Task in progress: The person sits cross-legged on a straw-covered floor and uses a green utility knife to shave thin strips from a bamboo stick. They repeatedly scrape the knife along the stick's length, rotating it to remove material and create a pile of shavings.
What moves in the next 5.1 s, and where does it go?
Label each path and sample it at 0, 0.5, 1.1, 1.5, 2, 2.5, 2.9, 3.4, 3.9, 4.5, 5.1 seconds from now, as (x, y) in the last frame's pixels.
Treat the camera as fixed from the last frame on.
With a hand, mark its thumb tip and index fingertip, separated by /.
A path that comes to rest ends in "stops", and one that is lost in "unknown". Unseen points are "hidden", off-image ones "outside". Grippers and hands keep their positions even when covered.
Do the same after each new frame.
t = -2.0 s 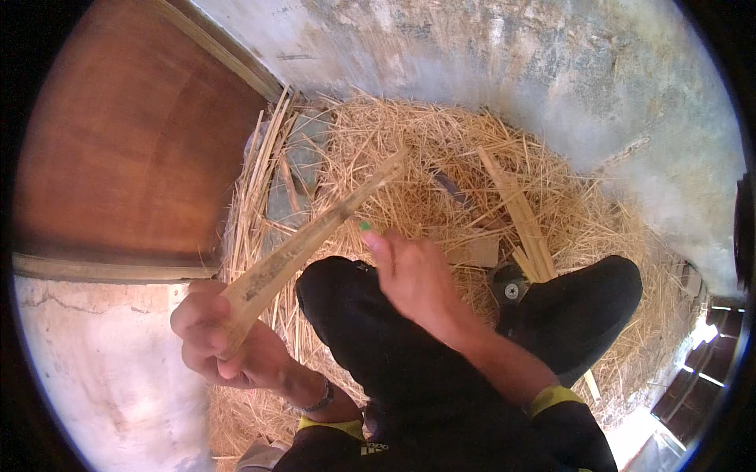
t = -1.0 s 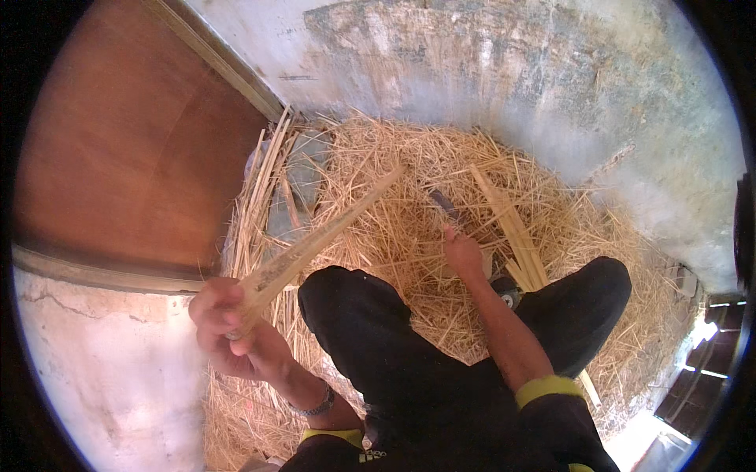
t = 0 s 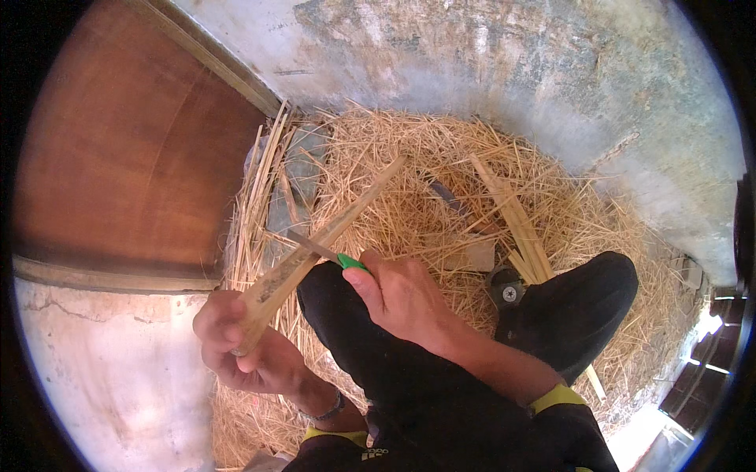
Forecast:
long flat bamboo stick: (321, 240) (326, 234) (317, 236) (313, 238) (314, 236) (306, 234) (305, 224) (288, 250) (306, 246) (303, 242) (315, 232)
green utility knife: (347, 261) (385, 220) (350, 265) (323, 283) (373, 232) (340, 243) (366, 223) (384, 245) (332, 308) (341, 262) (351, 236)
left hand: (248, 374)/(227, 321) (228, 365)/(214, 315) (233, 368)/(214, 318) (223, 349)/(214, 299) (234, 348)/(221, 299) (213, 343)/(209, 298) (210, 334)/(206, 290) (194, 398)/(178, 345) (257, 354)/(226, 319) (236, 356)/(211, 318) (217, 350)/(202, 309)
right hand: (355, 268)/(371, 280) (386, 224)/(395, 241) (358, 279)/(370, 277) (335, 283)/(351, 283) (382, 237)/(388, 254) (345, 250)/(357, 261) (368, 229)/(375, 240) (388, 257)/(389, 275) (346, 317)/(364, 327) (345, 273)/(363, 275) (361, 242)/(370, 256)

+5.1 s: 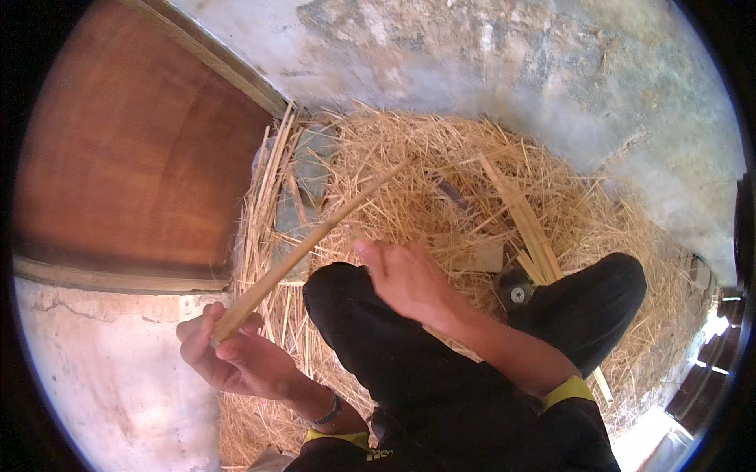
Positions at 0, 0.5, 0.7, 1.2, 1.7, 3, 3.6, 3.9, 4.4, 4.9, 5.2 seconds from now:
long flat bamboo stick: (314, 237) (310, 235) (307, 238) (308, 246) (322, 259) (302, 243) (316, 235) (311, 234) (308, 235) (306, 232) (316, 230)
green utility knife: (354, 240) (361, 225) (350, 227) (363, 244) (338, 282) (351, 254) (358, 238) (351, 233) (326, 249) (359, 217) (377, 204)
left hand: (218, 354)/(205, 314) (207, 344)/(205, 307) (206, 352)/(203, 313) (226, 354)/(209, 318) (265, 375)/(232, 331) (231, 353)/(212, 313) (221, 348)/(208, 312) (204, 337)/(204, 309) (202, 343)/(198, 317) (202, 337)/(199, 307) (216, 340)/(208, 309)
right hand: (364, 246)/(374, 259) (365, 231)/(374, 249) (359, 234)/(373, 252) (376, 251)/(382, 273) (347, 290)/(367, 301) (346, 261)/(365, 275) (359, 248)/(369, 264) (353, 241)/(369, 262) (332, 256)/(362, 272) (358, 226)/(379, 245) (381, 216)/(399, 236)

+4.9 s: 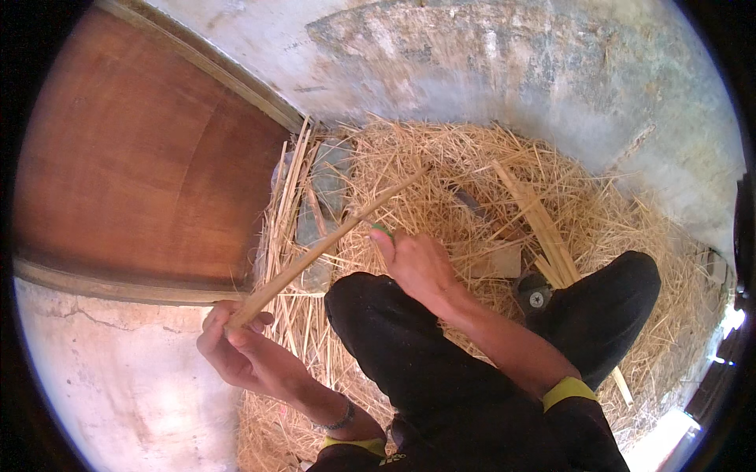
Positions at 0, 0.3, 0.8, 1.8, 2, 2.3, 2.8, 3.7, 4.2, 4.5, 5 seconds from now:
long flat bamboo stick: (327, 242) (337, 241) (324, 248) (332, 245) (339, 249) (338, 244) (335, 242) (347, 250) (348, 254) stops
green utility knife: (378, 228) (395, 215) (419, 216) (375, 253) (363, 256) (362, 253) (365, 230) (374, 266) (401, 229) (428, 217) (393, 265)
left hand: (229, 340)/(224, 313) (242, 342)/(233, 315) (242, 349)/(228, 321) (243, 348)/(229, 320) (258, 355)/(239, 323) (243, 345)/(238, 315) (228, 340)/(231, 320) (256, 379)/(246, 338) (267, 378)/(260, 345) (269, 379)/(263, 345) (284, 394)/(277, 368)
right hand: (377, 236)/(398, 255) (399, 227)/(417, 246) (422, 223)/(424, 245) (371, 265)/(389, 281) (370, 268)/(384, 280) (367, 263)/(381, 275) (378, 237)/(395, 252) (383, 265)/(395, 275) (406, 236)/(416, 255) (431, 222)/(443, 240) (396, 274)/(409, 282)

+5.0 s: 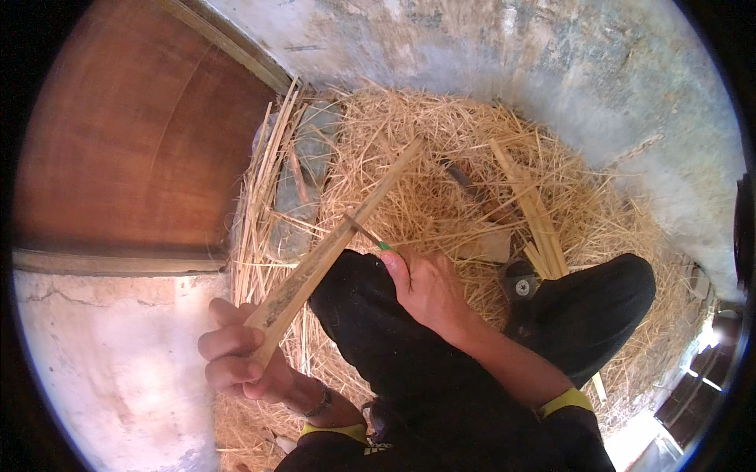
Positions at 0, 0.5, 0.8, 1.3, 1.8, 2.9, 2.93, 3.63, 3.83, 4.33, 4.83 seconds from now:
long flat bamboo stick: (340, 236) (342, 238) (335, 233) (341, 238) (345, 247) (351, 229) (350, 228) (305, 238) (298, 243) (281, 249) (273, 245)
green utility knife: (383, 245) (352, 274) (366, 243) (433, 203) (405, 242) (456, 265) stops
dark-bladed machete: (467, 185) (467, 185) (467, 185) (467, 185) (467, 185) (473, 186) (471, 186) (471, 179) (506, 210) (416, 182) (388, 141)
left hand: (260, 404)/(250, 368) (265, 407)/(255, 367) (251, 400)/(243, 358) (250, 399)/(248, 358) (307, 410)/(274, 374) (270, 395)/(250, 357) (271, 395)/(251, 358) (278, 391)/(263, 345) (266, 388)/(261, 346) (193, 352)/(240, 341) (176, 331)/(229, 326)
right hand: (386, 256)/(399, 264) (369, 263)/(383, 269) (375, 249)/(387, 254) (433, 204)/(438, 222) (402, 251)/(416, 263) (501, 224)/(506, 213) (501, 224)/(506, 212) (501, 223)/(504, 191) (523, 235)/(537, 215) (480, 273)/(480, 259) (439, 214)/(452, 211)

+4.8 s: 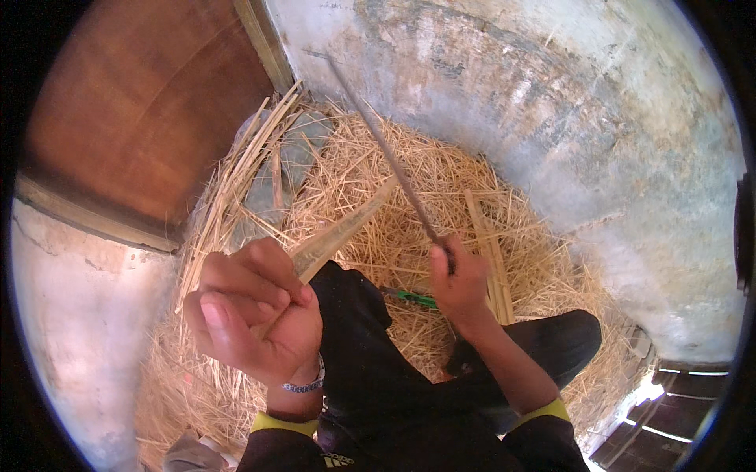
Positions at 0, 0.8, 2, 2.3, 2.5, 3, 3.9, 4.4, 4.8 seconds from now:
long flat bamboo stick: (333, 238) (341, 216) (301, 186) (322, 205) (310, 215) (316, 207) (340, 210) (350, 206) (366, 199)
dark-bladed machete: (396, 171) (412, 245) (516, 241) (387, 221) (377, 199) (360, 145) (396, 161) (415, 178) (458, 196)
left hand: (200, 308)/(251, 312) (190, 266)/(238, 281) (126, 198)/(175, 218) (154, 228)/(198, 243) (153, 242)/(196, 258) (164, 223)/(208, 251) (166, 239)/(217, 253) (178, 234)/(226, 270) (168, 220)/(228, 258)
right hand: (427, 247)/(435, 247) (425, 285)/(444, 286) (545, 298)/(547, 292) (405, 243)/(415, 265) (398, 220)/(409, 255) (396, 213)/(406, 243) (405, 207)/(416, 241) (428, 229)/(437, 262) (440, 241)/(441, 263)

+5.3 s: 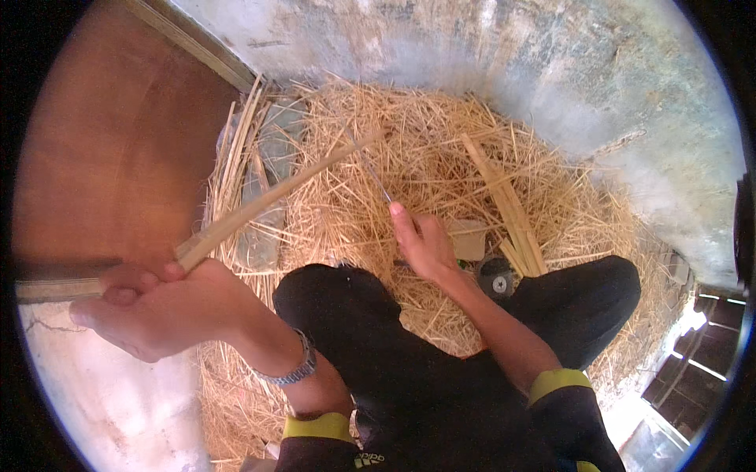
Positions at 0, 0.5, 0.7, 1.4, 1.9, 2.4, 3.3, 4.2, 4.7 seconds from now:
long flat bamboo stick: (274, 195) (267, 203) (259, 202) (265, 221) (261, 222) (267, 213) (275, 279) (302, 306) (311, 306)
green utility knife: (408, 263) (408, 263) (408, 263) (408, 263) (408, 263) (408, 263) (421, 266) (369, 327) (354, 351)
dark-bladed machete: (374, 176) (351, 193) (351, 153) (352, 186) (396, 178) (367, 146) (466, 230) stops
left hand: (78, 303)/(122, 297) (79, 296)/(123, 291) (78, 301)/(126, 293) (117, 319)/(153, 328) (113, 324)/(150, 329) (111, 283)/(112, 284) (231, 434)/(190, 328) (289, 444)/(234, 380) (314, 451)/(249, 395)
right hand: (397, 212)/(403, 242) (385, 214)/(392, 242) (389, 203)/(399, 236) (382, 203)/(408, 241) (410, 206)/(419, 233) (392, 217)/(392, 247) (431, 267)/(429, 255) (377, 334)/(366, 341) (363, 380)/(364, 357)

